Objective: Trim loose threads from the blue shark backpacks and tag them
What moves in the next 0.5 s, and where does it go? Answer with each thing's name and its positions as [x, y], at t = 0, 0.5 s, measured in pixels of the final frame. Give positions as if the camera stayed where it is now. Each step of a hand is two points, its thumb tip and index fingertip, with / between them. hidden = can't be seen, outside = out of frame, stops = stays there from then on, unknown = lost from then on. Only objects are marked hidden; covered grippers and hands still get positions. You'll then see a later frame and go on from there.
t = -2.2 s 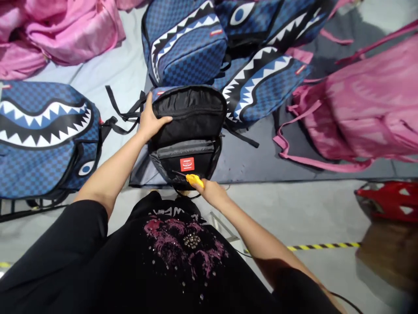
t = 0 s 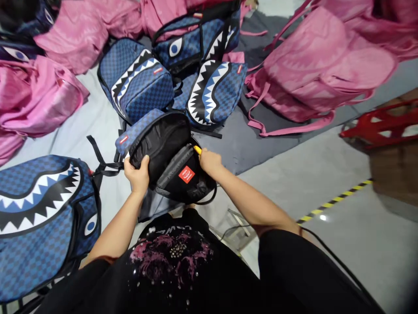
yellow thread trimming tool: [198, 150] [185, 175]
right hand: [199, 158]/[202, 158] [188, 167]/[182, 178]

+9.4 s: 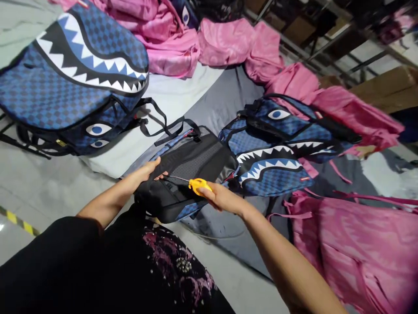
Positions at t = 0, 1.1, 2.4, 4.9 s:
blue checkered shark backpack: [186, 173] [195, 180] [197, 176] [184, 162]
yellow thread trimming tool: [200, 186] [268, 215] [187, 231] [167, 251]
left hand: [160, 156]/[167, 171] [197, 206]/[196, 195] [161, 169]/[172, 182] [153, 197]/[169, 189]
right hand: [202, 180]/[206, 182] [255, 227]/[256, 226] [184, 235]/[192, 230] [163, 254]/[165, 253]

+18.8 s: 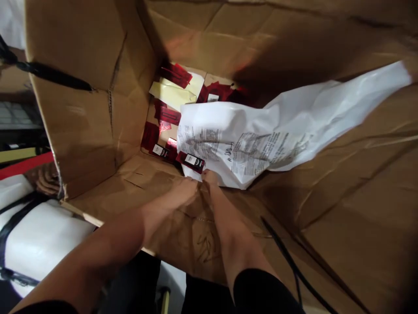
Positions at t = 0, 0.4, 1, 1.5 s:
red tags with barcode labels: [191, 161] [193, 193] [164, 191] [169, 193]
right hand: [203, 176]/[201, 174] [198, 195]/[197, 197] [171, 150]/[170, 149] [177, 159]/[177, 159]

